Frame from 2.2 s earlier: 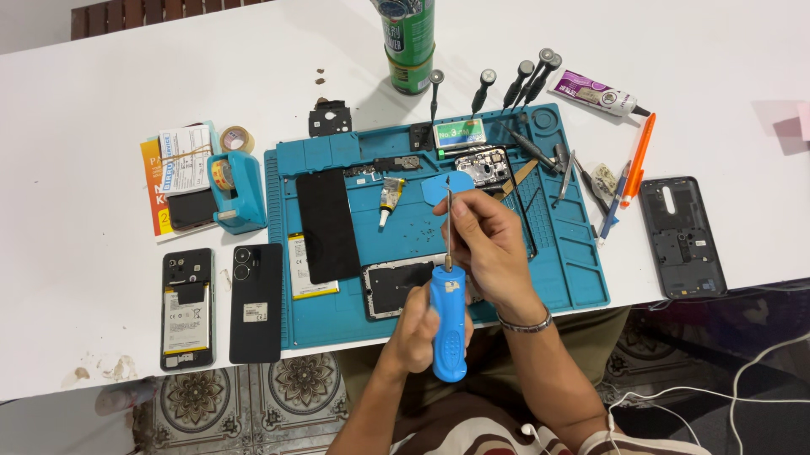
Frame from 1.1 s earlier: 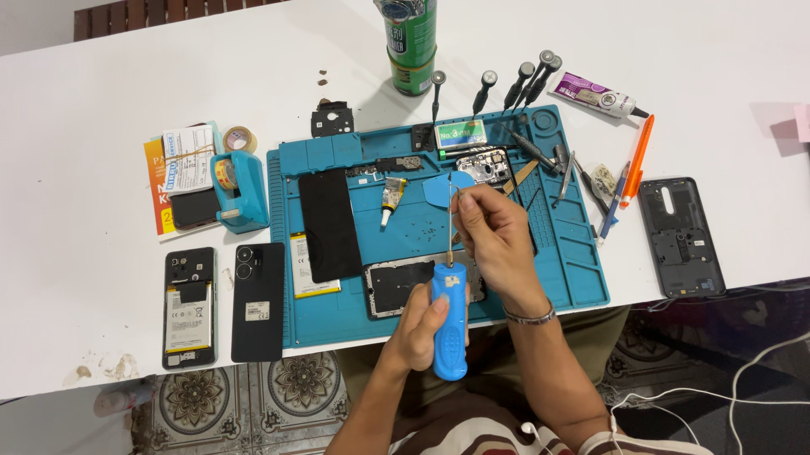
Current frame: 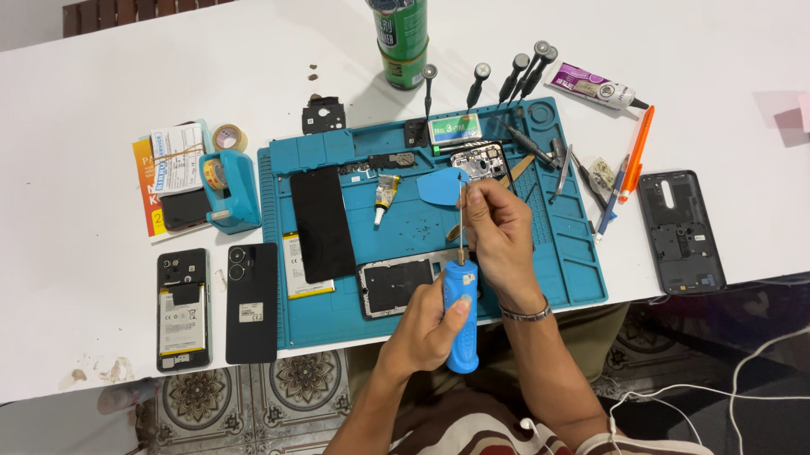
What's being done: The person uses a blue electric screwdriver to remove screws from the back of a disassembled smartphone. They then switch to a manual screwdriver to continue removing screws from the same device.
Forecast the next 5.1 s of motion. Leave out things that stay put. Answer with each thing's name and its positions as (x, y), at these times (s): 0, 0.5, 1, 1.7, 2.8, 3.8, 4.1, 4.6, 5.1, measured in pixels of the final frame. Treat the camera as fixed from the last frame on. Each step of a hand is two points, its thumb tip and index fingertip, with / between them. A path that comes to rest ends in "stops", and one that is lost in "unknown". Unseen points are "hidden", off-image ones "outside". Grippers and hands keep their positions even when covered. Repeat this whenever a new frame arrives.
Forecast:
blue electric screwdriver: (461, 303) (460, 308) (457, 311) (441, 312) (433, 311) (442, 310) stops
left hand: (466, 300)/(468, 300) (463, 303)/(467, 302) (461, 310)/(466, 305) (441, 316)/(451, 305) (446, 316)/(450, 297) (458, 320)/(467, 278) (453, 319)/(461, 272) (448, 310)/(456, 267) (453, 314)/(459, 263)
right hand: (470, 192)/(459, 208) (472, 192)/(461, 206) (468, 194)/(457, 203) (445, 200)/(434, 215) (494, 268)/(492, 260) (481, 280)/(485, 248) (482, 279)/(488, 247) (488, 275)/(485, 260) (487, 272)/(484, 258)

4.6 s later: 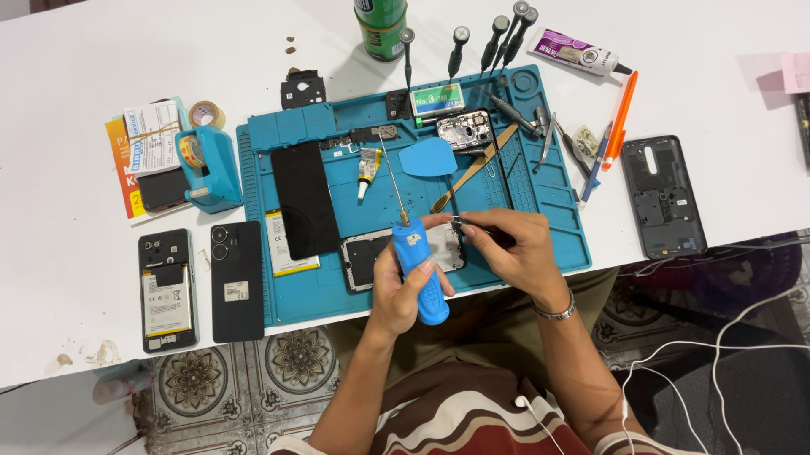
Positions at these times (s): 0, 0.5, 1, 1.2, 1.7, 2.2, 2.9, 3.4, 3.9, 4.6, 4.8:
blue electric screwdriver: (416, 259) (420, 260) (420, 261) (418, 262) (380, 315) (430, 324) (418, 308) (419, 308) (417, 302) (403, 304) (403, 309)
small thin metal tool: (473, 224) (471, 221) (473, 221) (471, 223) (475, 252) (477, 250) (464, 241) (460, 246) (459, 240) (467, 273) (461, 287)
left hand: (428, 261)/(435, 222) (433, 266)/(439, 219) (432, 266)/(435, 220) (428, 267)/(432, 224) (399, 313)/(389, 263) (439, 334)/(427, 289) (425, 317)/(414, 281) (425, 314)/(415, 280) (426, 308)/(415, 278) (436, 303)/(415, 290) (445, 298)/(418, 294)
right hand: (467, 228)/(463, 215) (465, 226)/(462, 212) (474, 221)/(472, 216) (474, 222)/(472, 217) (484, 268)/(484, 256) (482, 264)/(482, 255) (470, 254)/(471, 247) (469, 261)/(467, 253) (469, 250)/(470, 244) (473, 281)/(465, 275) (472, 296)/(464, 291)

